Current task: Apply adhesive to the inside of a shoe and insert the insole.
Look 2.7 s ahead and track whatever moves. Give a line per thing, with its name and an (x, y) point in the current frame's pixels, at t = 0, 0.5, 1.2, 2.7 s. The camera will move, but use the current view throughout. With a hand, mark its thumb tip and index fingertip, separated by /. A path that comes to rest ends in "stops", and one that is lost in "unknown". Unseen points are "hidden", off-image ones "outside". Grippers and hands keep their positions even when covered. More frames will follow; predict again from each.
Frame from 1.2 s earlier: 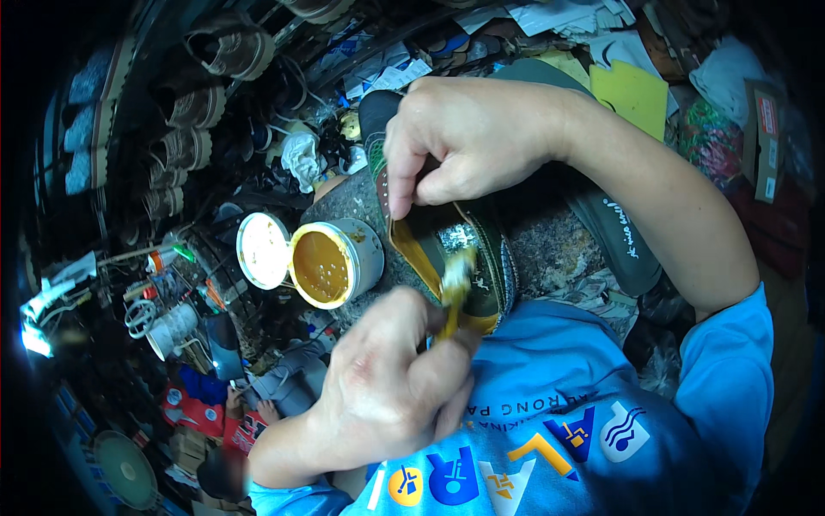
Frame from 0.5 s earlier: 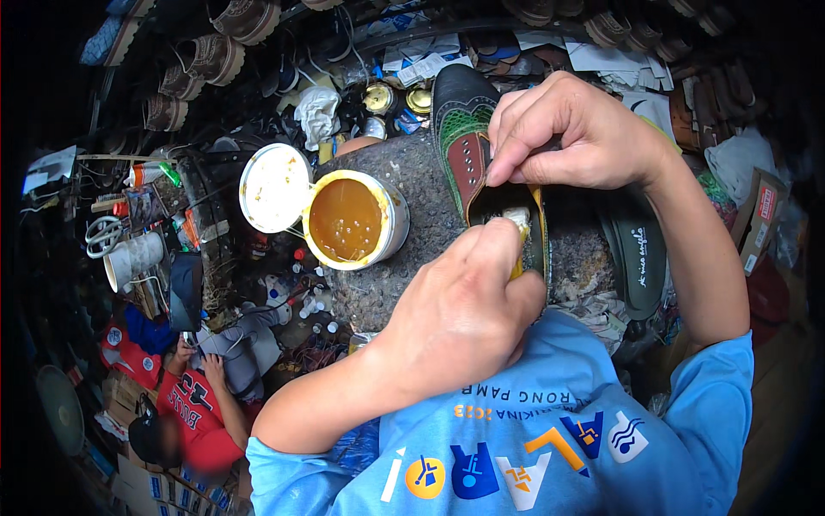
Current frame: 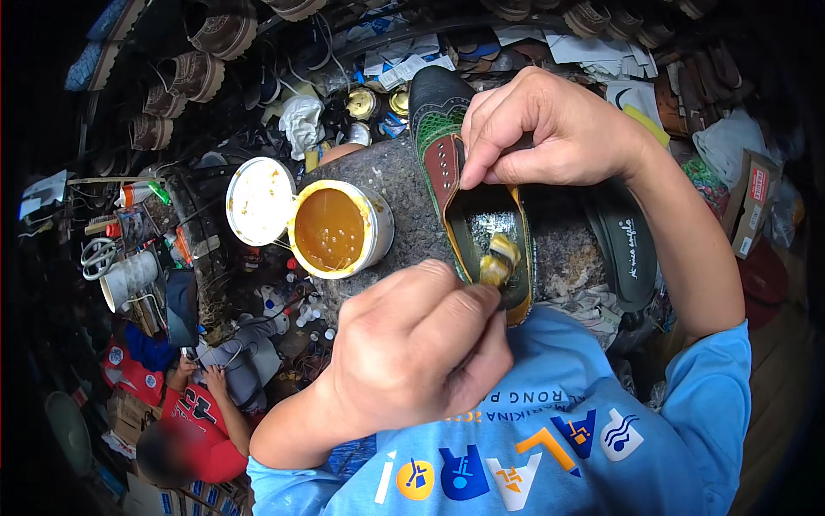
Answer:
yellow glue brush: (495, 268) (492, 246) (501, 261) (273, 256)
left hand: (476, 310)/(490, 290) (501, 284)/(502, 268) (481, 286)/(483, 281) (486, 377)/(443, 352)

